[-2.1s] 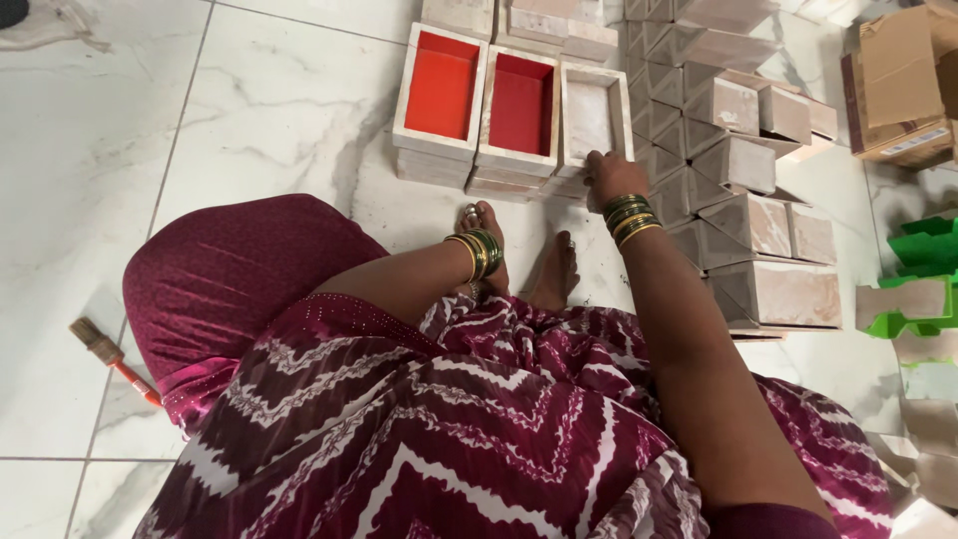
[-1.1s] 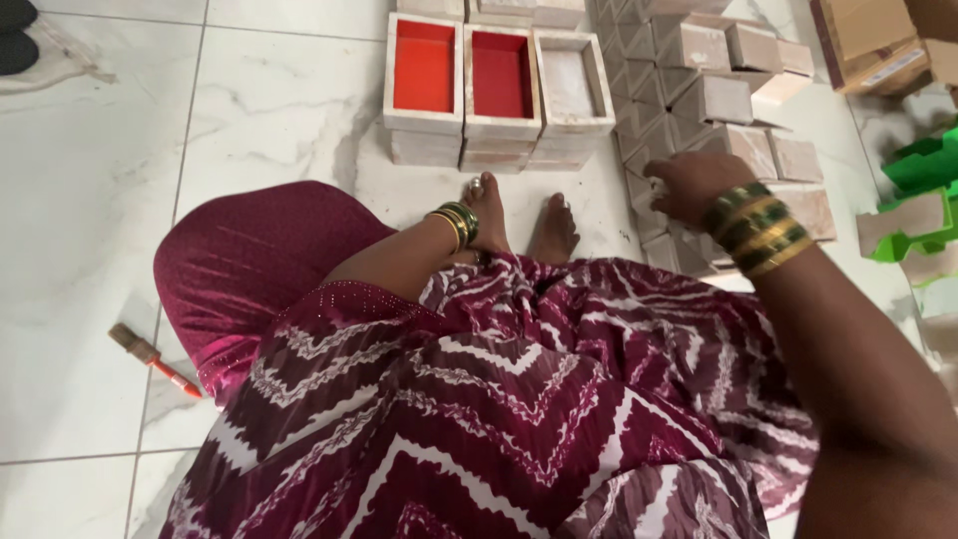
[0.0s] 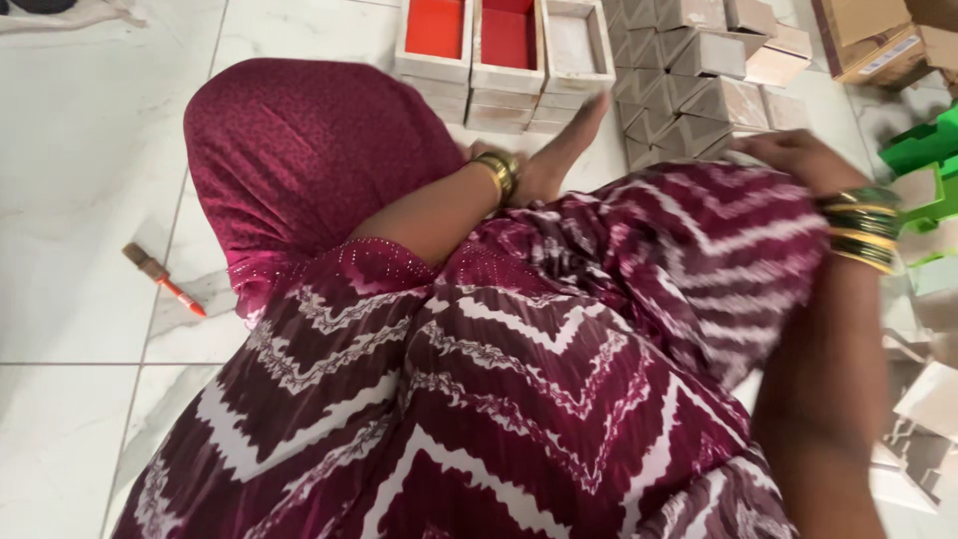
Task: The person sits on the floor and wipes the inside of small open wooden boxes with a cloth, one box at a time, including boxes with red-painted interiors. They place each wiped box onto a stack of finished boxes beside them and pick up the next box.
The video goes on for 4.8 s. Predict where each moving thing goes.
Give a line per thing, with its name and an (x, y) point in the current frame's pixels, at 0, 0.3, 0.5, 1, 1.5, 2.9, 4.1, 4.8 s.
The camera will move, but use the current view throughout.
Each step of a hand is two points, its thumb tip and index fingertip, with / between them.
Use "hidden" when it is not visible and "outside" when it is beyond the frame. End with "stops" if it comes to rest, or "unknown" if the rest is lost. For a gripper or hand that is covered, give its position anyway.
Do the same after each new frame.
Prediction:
wooden box with dark red interior: (507, 33) (507, 33) (507, 33) (507, 33) (507, 33) (473, 87) (490, 117) (494, 134)
off-white wiping cloth: hidden hidden hidden hidden (563, 45) (462, 127) (493, 128) (510, 155)
left hand: (594, 122)/(592, 115) (508, 198)/(489, 196) (495, 190)/(472, 195) (492, 226)/(477, 224) (505, 242)/(481, 249) (437, 121)/(469, 128) (443, 114)/(496, 122) (456, 121)/(492, 129)
right hand: (754, 141)/(748, 144) (654, 130)/(676, 136) (614, 139)/(625, 135) (612, 176)/(627, 167) (546, 53)/(556, 46) (470, 153)/(457, 135) (505, 143)/(499, 123) (498, 110)/(496, 88)

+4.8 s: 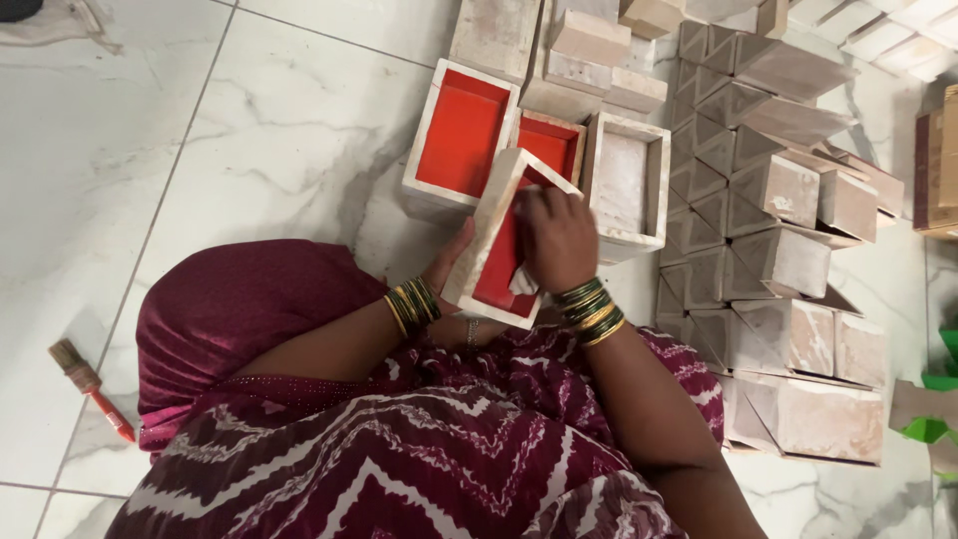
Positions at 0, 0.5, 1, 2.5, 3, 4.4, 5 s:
wooden box with dark red interior: (512, 240) (513, 239) (510, 229) (518, 240) (517, 244) (521, 218) (524, 217)
off-white wiping cloth: (524, 275) (522, 257) (506, 239) (515, 230) (518, 244) (509, 264) (527, 228)
left hand: (472, 213)/(512, 224) (479, 220)/(514, 224) (460, 206)/(506, 212) (476, 212)/(520, 220) (477, 218)/(519, 228) (476, 208)/(515, 217) (482, 202)/(530, 213)
right hand: (521, 220)/(523, 197) (522, 243)/(526, 222) (507, 259)/(498, 215) (514, 245)/(520, 204) (524, 244)/(529, 222) (516, 292)/(506, 263) (537, 247)/(533, 217)

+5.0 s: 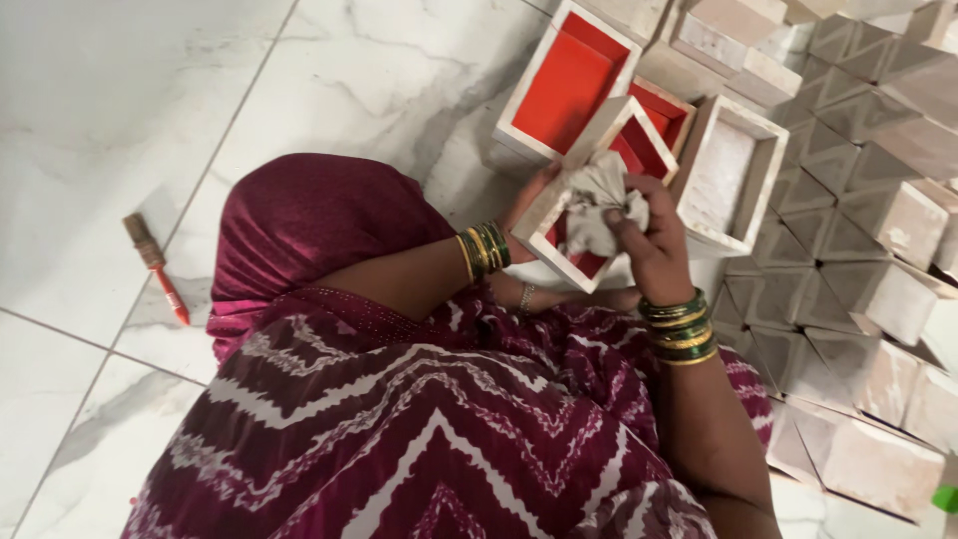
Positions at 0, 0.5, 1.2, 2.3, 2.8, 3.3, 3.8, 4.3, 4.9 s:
wooden box with dark red interior: (596, 192) (599, 177) (618, 135) (713, 113) (663, 128) (652, 132) (654, 133) (662, 129) (662, 129)
off-white wiping cloth: (602, 204) (637, 300) (626, 231) (669, 213) (644, 211) (623, 209) (632, 246) (613, 202) (646, 235)
left hand: (556, 166)/(602, 188) (561, 152)/(608, 157) (594, 126)/(624, 135) (519, 94)/(509, 91) (515, 114)/(506, 102) (522, 123)/(510, 103) (529, 126)/(510, 101) (514, 126)/(505, 99) (509, 100)/(511, 86)
right hand: (608, 225)/(612, 193) (633, 258)/(636, 270) (621, 244)/(632, 213) (684, 214)/(684, 199) (649, 210)/(645, 200) (634, 210)/(638, 204) (643, 213)/(643, 200) (616, 219)/(614, 176) (670, 227)/(676, 195)

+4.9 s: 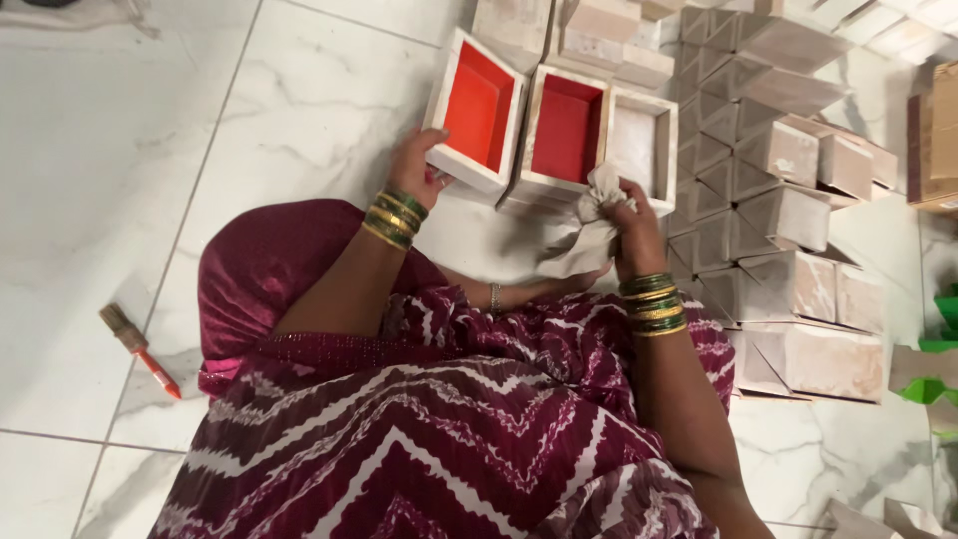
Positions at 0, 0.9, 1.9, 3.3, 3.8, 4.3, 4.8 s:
wooden box with orange-red interior: (476, 108) (549, 219) (521, 182) (534, 220) (548, 205) (464, 110) (469, 114)
off-white wiping cloth: (591, 222) (524, 245) (552, 225) (581, 248) (575, 243) (519, 284) (517, 290)
left hand: (440, 132)/(441, 121) (487, 276)/(496, 218) (461, 226)/(486, 215) (504, 291)/(518, 246) (511, 279)/(520, 241) (482, 158)/(475, 137) (490, 150)/(479, 129)
right hand: (610, 209)/(608, 181) (529, 269)/(529, 233) (565, 249)/(563, 204) (582, 248)/(608, 196) (577, 234)/(574, 205) (527, 301)/(513, 274) (524, 306)/(507, 276)

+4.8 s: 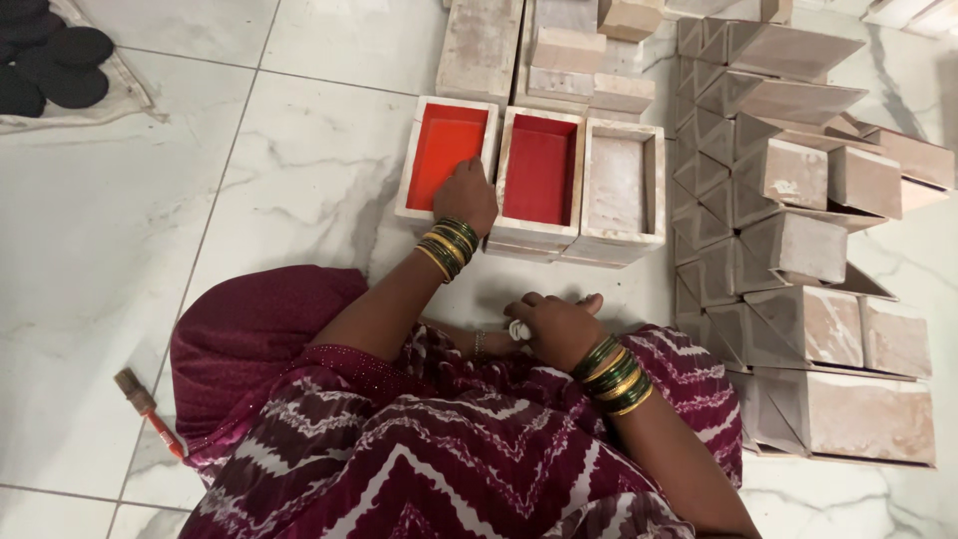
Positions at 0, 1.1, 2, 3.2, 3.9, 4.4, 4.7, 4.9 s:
unpainted whitish wooden box: (621, 181) (621, 181) (665, 146) (527, 273) (519, 264) (513, 257) stops
off-white wiping cloth: (518, 329) (549, 302) (688, 210) (539, 240) (515, 286) (499, 316) (540, 247) (501, 300)
left hand: (486, 187)/(474, 166) (405, 150)/(422, 151) (498, 295)/(511, 273) (520, 296)/(531, 270) (508, 273)/(514, 257) (504, 265)/(518, 258) (510, 276)/(516, 248) (501, 260)/(516, 245)
right hand: (526, 345)/(508, 315) (551, 322)/(544, 271) (691, 197)/(697, 194) (531, 266)/(526, 231) (514, 275)/(488, 231) (518, 325)/(503, 305) (565, 265)/(556, 224) (520, 308)/(493, 277)

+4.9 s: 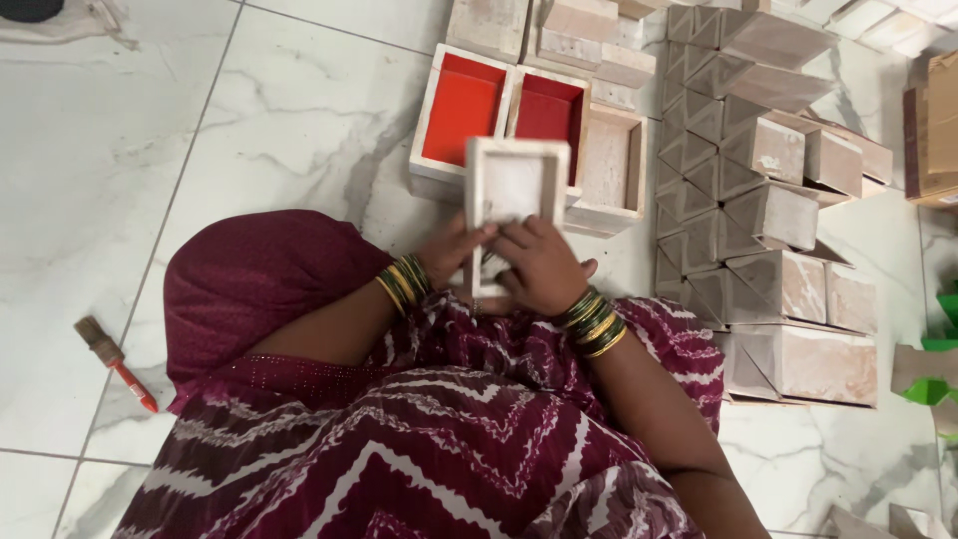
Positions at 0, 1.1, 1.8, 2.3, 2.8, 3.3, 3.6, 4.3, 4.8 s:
unpainted whitish wooden box: (515, 219) (461, 147) (488, 204) (480, 167) (498, 205) (537, 197) (518, 176) (488, 204) (490, 283)
off-white wiping cloth: (493, 264) (479, 246) (561, 191) (492, 246) (592, 204) (621, 206) (605, 207) (563, 211) (537, 204)
left hand: (493, 225)/(505, 214) (440, 161)/(428, 126) (453, 203)/(481, 200) (447, 184)/(485, 183) (456, 194)/(485, 201) (419, 150)/(479, 158) (455, 173)/(470, 164) (423, 159)/(462, 163) (482, 210)/(502, 205)
right hand: (511, 272)/(486, 240) (526, 282)/(500, 273) (562, 234)/(554, 198) (505, 281)/(494, 251) (588, 208)/(591, 184) (613, 196)/(615, 168) (605, 193)/(613, 173) (575, 240)/(560, 202) (557, 224)/(543, 208)

